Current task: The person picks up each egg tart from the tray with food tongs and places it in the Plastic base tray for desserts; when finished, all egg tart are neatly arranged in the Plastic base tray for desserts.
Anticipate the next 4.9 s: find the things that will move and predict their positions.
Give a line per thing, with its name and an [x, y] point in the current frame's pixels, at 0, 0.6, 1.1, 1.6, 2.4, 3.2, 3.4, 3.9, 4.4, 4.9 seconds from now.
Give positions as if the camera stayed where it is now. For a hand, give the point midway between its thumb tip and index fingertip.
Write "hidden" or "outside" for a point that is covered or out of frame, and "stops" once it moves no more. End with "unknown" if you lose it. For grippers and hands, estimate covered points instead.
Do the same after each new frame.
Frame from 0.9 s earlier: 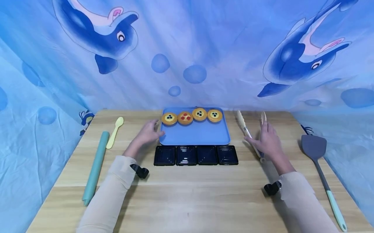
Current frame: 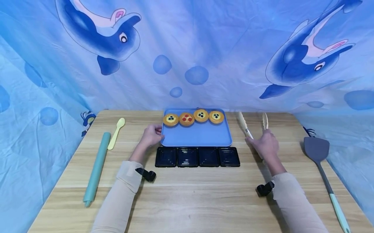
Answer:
cream-tipped food tongs: [257, 135] [258, 132] [257, 132] [249, 130] [241, 124] [239, 121] [239, 121] [241, 120] [248, 123] [256, 135]
egg tart with blueberries: [216, 117] [216, 117] [216, 117] [216, 117] [216, 117] [216, 117] [217, 117] [216, 117] [221, 121] [227, 131]
right hand: [253, 138] [259, 133] [256, 134] [247, 132] [240, 123] [237, 121] [237, 121] [239, 120] [247, 124] [257, 135]

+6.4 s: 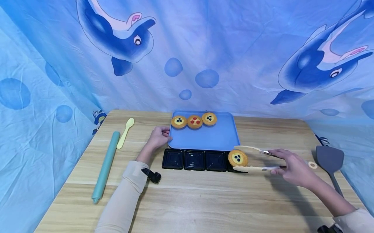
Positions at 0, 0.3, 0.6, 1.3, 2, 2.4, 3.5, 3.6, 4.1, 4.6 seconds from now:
cream-tipped food tongs: [269, 161] [270, 160] [270, 158] [259, 132] [236, 124] stops
right hand: [268, 162] [269, 161] [268, 159] [258, 133] [235, 124] [232, 124] stops

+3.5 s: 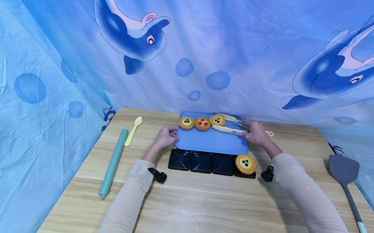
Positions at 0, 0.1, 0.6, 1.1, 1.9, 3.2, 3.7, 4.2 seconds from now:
cream-tipped food tongs: [240, 127] [240, 127] [241, 127] [243, 127] [249, 133] [256, 152] [256, 155] [255, 157]
egg tart with blueberries: [217, 121] [217, 121] [218, 121] [218, 122] [223, 130] [224, 153] [224, 158] [223, 160]
right hand: [239, 126] [239, 126] [239, 127] [241, 127] [249, 135] [255, 154] [254, 157] [253, 159]

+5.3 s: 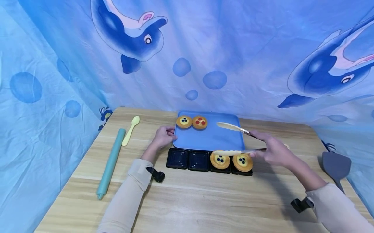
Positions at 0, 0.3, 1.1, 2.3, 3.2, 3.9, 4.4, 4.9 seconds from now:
cream-tipped food tongs: [248, 142] [244, 132] [228, 126] [223, 125] [227, 124] [231, 131] [233, 140] [231, 149]
egg tart with red berries: [200, 123] [200, 123] [200, 123] [200, 122] [202, 121] [202, 129] [202, 141] [200, 153]
right hand: [248, 143] [242, 133] [226, 126] [221, 126] [225, 125] [229, 132] [231, 141] [228, 150]

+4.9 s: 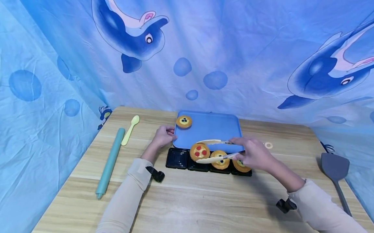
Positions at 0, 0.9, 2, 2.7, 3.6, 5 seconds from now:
cream-tipped food tongs: [231, 150] [227, 153] [232, 144] [222, 125] [210, 123] [207, 124]
right hand: [228, 151] [225, 154] [231, 145] [220, 127] [206, 124] [204, 124]

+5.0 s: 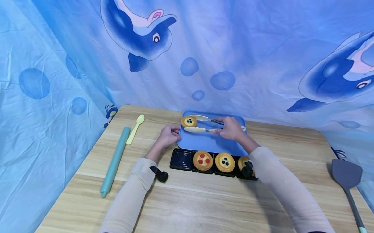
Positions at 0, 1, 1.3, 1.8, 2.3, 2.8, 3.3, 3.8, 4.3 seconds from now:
cream-tipped food tongs: [213, 125] [216, 142] [213, 148] [212, 152] [210, 153] [210, 154] [238, 141] [280, 141] [289, 148]
egg tart with blueberries: [189, 122] [186, 143] [182, 151] [182, 155] [181, 156] stops
right hand: [210, 125] [214, 144] [211, 150] [208, 153] [206, 155] [208, 156] [238, 142] [280, 140] [287, 151]

